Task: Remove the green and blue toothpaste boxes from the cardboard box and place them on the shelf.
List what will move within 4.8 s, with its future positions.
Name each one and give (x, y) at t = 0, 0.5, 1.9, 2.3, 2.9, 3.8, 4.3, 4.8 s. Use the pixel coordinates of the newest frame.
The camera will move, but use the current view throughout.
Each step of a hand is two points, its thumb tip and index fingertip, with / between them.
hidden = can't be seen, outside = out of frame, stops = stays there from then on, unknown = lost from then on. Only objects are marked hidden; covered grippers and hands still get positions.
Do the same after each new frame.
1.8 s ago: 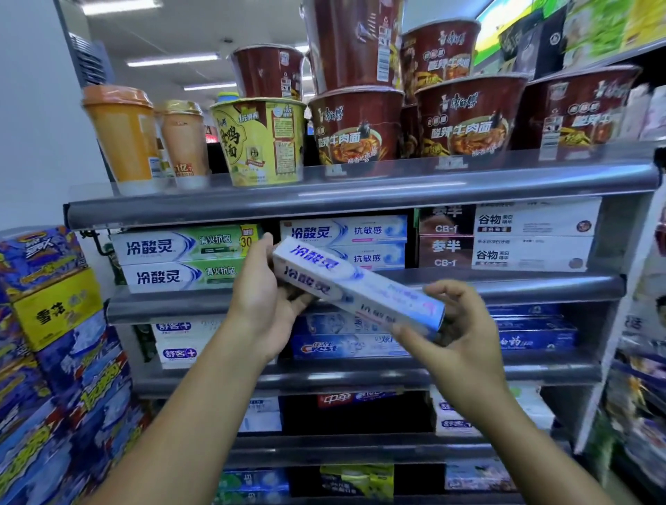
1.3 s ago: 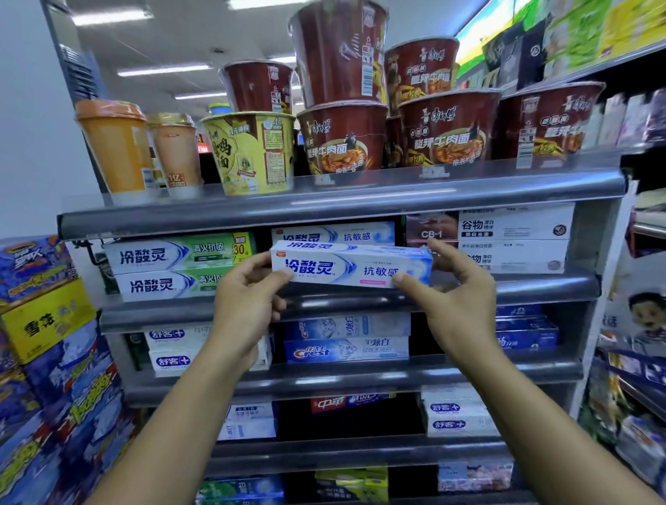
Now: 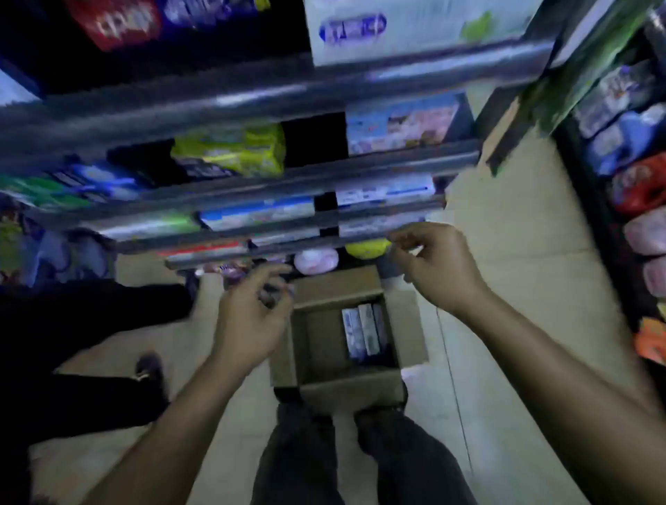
white and green Shuke toothpaste box: (368, 329) (368, 329) (367, 338) (375, 341) (379, 343) (310, 199) (377, 52) outside
white and blue Lengsuanling toothpaste box: (348, 333) (348, 333) (348, 333) (342, 334) (334, 336) (170, 305) (206, 268) (321, 179)
left hand: (287, 289)/(293, 270) (350, 351)/(347, 353) (343, 336)/(352, 324) unknown
right hand: (393, 251)/(389, 246) (374, 355)/(372, 359) (378, 350)/(384, 343) (385, 351)/(393, 346) (395, 340)/(396, 344) (369, 183)/(369, 177) outside outside

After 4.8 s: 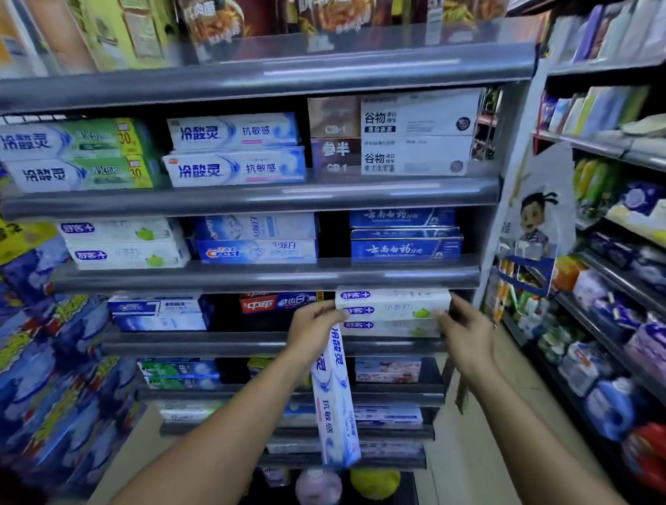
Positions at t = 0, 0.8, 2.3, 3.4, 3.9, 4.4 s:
white and blue Lengsuanling toothpaste box: (334, 394) (334, 392) (224, 132) hidden hidden hidden
left hand: (348, 314)/(346, 305) (325, 307)/(326, 320) (174, 147)/(177, 164) outside outside outside
right hand: (437, 311)/(445, 294) (399, 339)/(398, 335) (291, 141)/(291, 159) (350, 473)/(349, 482) outside outside

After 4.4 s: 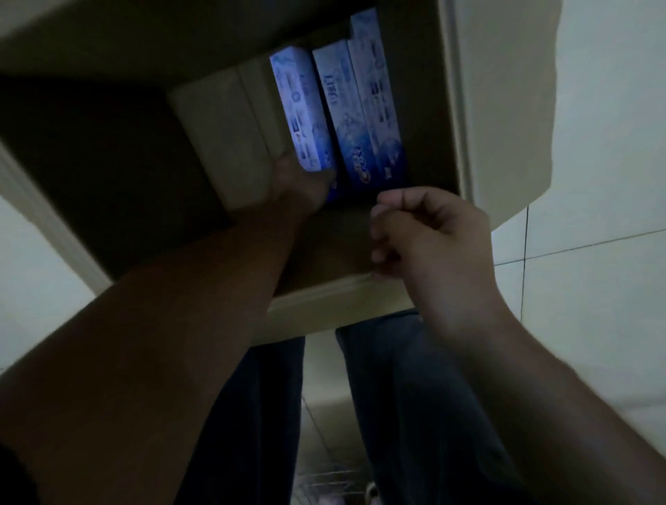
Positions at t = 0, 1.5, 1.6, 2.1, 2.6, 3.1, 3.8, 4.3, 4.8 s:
blue Crest toothpaste box: (305, 120) (387, 208) (384, 214) hidden hidden hidden hidden hidden hidden
blue Crest toothpaste box: (347, 117) (346, 110) (330, 99) hidden hidden hidden hidden hidden hidden
left hand: (333, 168)/(316, 160) (343, 103)/(331, 64) (326, 110)/(302, 54) unknown
right hand: (378, 211)/(375, 207) (389, 253)/(401, 235) (395, 266)/(410, 244) unknown

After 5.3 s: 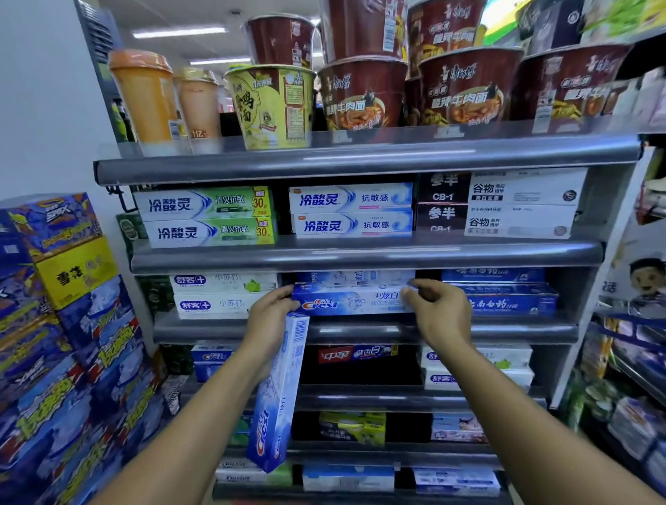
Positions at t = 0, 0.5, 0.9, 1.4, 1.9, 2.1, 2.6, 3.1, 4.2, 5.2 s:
blue Crest toothpaste box: (278, 392) (283, 387) (320, 382) (374, 348) (378, 321) (370, 296) (355, 282) stops
left hand: (295, 304)/(294, 287) (294, 302)/(298, 295) (307, 276)/(306, 298) (329, 344)/(333, 349) (324, 337)/(321, 317) (314, 305)/(302, 295) (309, 280)/(305, 283) (330, 388)/(330, 373) outside outside
right hand: (406, 286)/(411, 282) (406, 295)/(412, 286) (318, 383)/(335, 338) (359, 390)/(362, 372) (426, 326)/(449, 309) (419, 304)/(434, 291) (397, 280)/(412, 282) (432, 368)/(432, 356) outside outside

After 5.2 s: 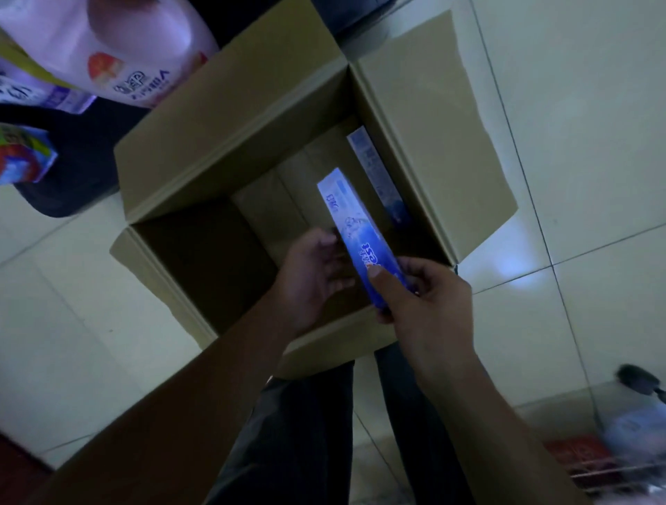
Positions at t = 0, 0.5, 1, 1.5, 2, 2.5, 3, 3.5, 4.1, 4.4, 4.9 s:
blue Crest toothpaste box: (362, 237) (398, 240) (396, 223) hidden hidden hidden hidden hidden hidden hidden hidden
blue Crest toothpaste box: (378, 175) (356, 193) (338, 207) hidden hidden hidden hidden hidden hidden hidden hidden
right hand: (373, 266)/(385, 263) (413, 269)/(423, 263) (418, 259)/(425, 254) unknown

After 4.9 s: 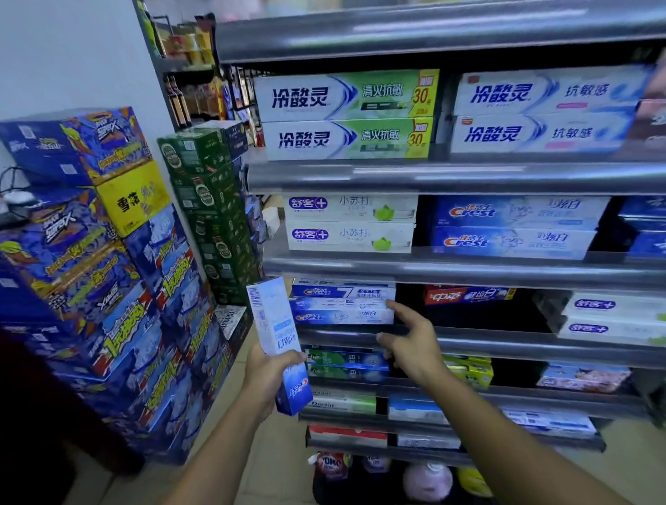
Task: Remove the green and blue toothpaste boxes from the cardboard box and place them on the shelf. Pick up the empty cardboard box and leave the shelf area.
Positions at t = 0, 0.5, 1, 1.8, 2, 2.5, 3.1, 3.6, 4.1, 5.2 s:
blue Crest toothpaste box: (341, 312) (354, 313) (307, 309) (307, 309) (307, 309) (307, 309) (307, 309) (307, 309) (307, 309) hidden
blue Crest toothpaste box: (280, 346) (293, 343) (342, 362) (561, 260) (550, 248) (529, 235) (513, 241) (527, 238) hidden hidden
left hand: (305, 360)/(294, 342) (308, 357)/(304, 320) (351, 387)/(355, 329) (501, 257)/(458, 241) (497, 238)/(456, 221) (474, 224)/(435, 213) (462, 230)/(431, 218) (462, 258)/(450, 241) outside outside
right hand: (380, 336)/(386, 301) (383, 342)/(385, 304) (398, 332)/(404, 285) (642, 264)/(645, 237) (616, 252)/(633, 220) (591, 236)/(608, 213) (569, 239)/(579, 221) (605, 269)/(608, 245) outside outside

